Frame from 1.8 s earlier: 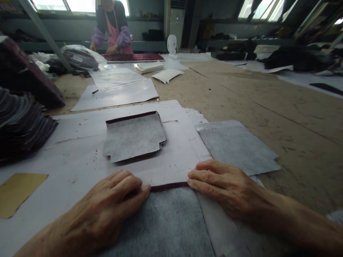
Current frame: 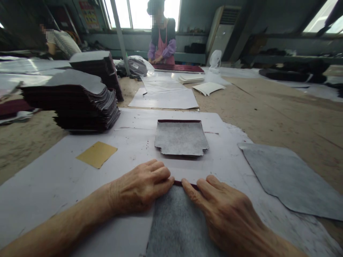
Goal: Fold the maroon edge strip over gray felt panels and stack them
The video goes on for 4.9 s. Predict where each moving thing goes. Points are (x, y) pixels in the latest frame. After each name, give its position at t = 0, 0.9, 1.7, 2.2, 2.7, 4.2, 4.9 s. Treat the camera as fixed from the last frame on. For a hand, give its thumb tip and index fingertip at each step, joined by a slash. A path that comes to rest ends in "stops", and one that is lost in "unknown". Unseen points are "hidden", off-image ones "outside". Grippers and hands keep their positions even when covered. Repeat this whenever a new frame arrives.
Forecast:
gray felt panel with maroon edge: (185, 223) (188, 215) (187, 215) (184, 207) (206, 208) (184, 138) (184, 138)
gray felt panel with maroon edge: (289, 178) (289, 178) (289, 178) (289, 178) (289, 178) (273, 179) (277, 170)
left hand: (164, 184)/(178, 182) (163, 215)/(171, 206) (162, 222)/(171, 207) unknown
right hand: (209, 199)/(185, 184) (186, 189)/(166, 177) (191, 185)/(190, 187) (203, 197)/(206, 209) (250, 187)/(260, 201) (262, 141)/(256, 143) (293, 174)/(297, 192)

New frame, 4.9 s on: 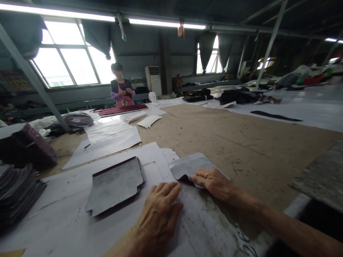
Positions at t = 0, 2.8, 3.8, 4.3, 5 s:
gray felt panel with maroon edge: (198, 171) outside outside outside outside
left hand: (179, 205)/(186, 190) (115, 243)/(124, 232) (114, 240)/(131, 231) (114, 239)/(132, 229) (116, 238)/(131, 231)
right hand: (191, 176)/(199, 188) outside (147, 222)/(140, 222) (154, 212)/(146, 214) (165, 203)/(157, 209)

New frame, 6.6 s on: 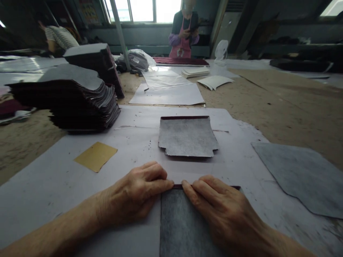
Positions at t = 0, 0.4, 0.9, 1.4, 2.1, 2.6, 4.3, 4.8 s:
gray felt panel with maroon edge: (193, 228) (188, 224) (188, 223) (198, 232) (197, 222) (213, 182) hidden (190, 136)
gray felt panel with maroon edge: (303, 177) (303, 177) (303, 177) (303, 177) (303, 177) (303, 177) hidden (205, 240)
left hand: (160, 187)/(178, 189) (160, 209)/(174, 202) (159, 225)/(172, 210) (159, 231)/(172, 217) (174, 205)/(180, 206) (180, 139)/(177, 144) unknown
right hand: (199, 198)/(183, 189) (199, 196)/(171, 184) (200, 199)/(166, 185) (204, 185)/(192, 184) (222, 202)/(223, 218) (246, 143)/(249, 152) unknown

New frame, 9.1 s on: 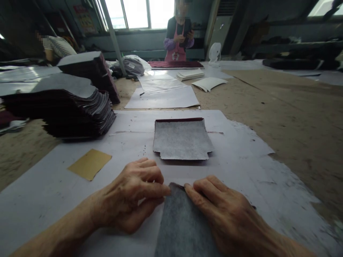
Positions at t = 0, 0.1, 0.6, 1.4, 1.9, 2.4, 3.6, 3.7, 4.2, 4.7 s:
gray felt panel with maroon edge: (193, 227) (191, 225) (186, 221) (214, 251) (224, 256) outside outside outside outside outside
left hand: (162, 195)/(175, 198) (161, 209)/(165, 213) (157, 209)/(162, 212) (165, 189)/(171, 193) outside/(204, 192) (233, 213)/(241, 203) (249, 213)/(266, 213) (256, 213)/(276, 207) (267, 213)/(284, 216) (262, 213)/(281, 217)
right hand: (205, 201)/(184, 192) (204, 200)/(181, 187) (202, 203)/(172, 184) (259, 219)/(253, 196) (254, 218)/(250, 198) (253, 223)/(255, 200) (303, 239)/(296, 245) (291, 230)/(283, 233) (290, 233)/(277, 230) (287, 228)/(277, 235)

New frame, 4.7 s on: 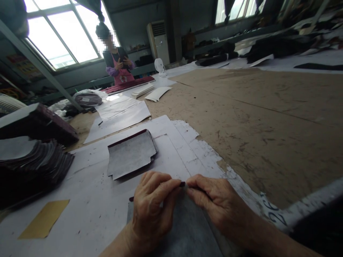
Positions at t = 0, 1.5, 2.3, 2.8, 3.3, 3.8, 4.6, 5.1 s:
gray felt panel with maroon edge: (177, 225) (173, 230) (175, 231) (174, 229) (174, 229) (174, 229) (174, 227) (179, 197)
left hand: (174, 187)/(182, 183) (168, 188)/(181, 182) (184, 193)/(189, 197) (182, 192)/(188, 195) (182, 191)/(188, 194) (184, 191)/(190, 194) (182, 191)/(185, 198) (159, 201)/(160, 205)
right hand: (189, 189)/(186, 197) (190, 191)/(190, 201) (191, 191)/(189, 200) (195, 193)/(189, 197) (196, 197)/(191, 196) (194, 191)/(193, 198) (189, 184)/(190, 194) unknown

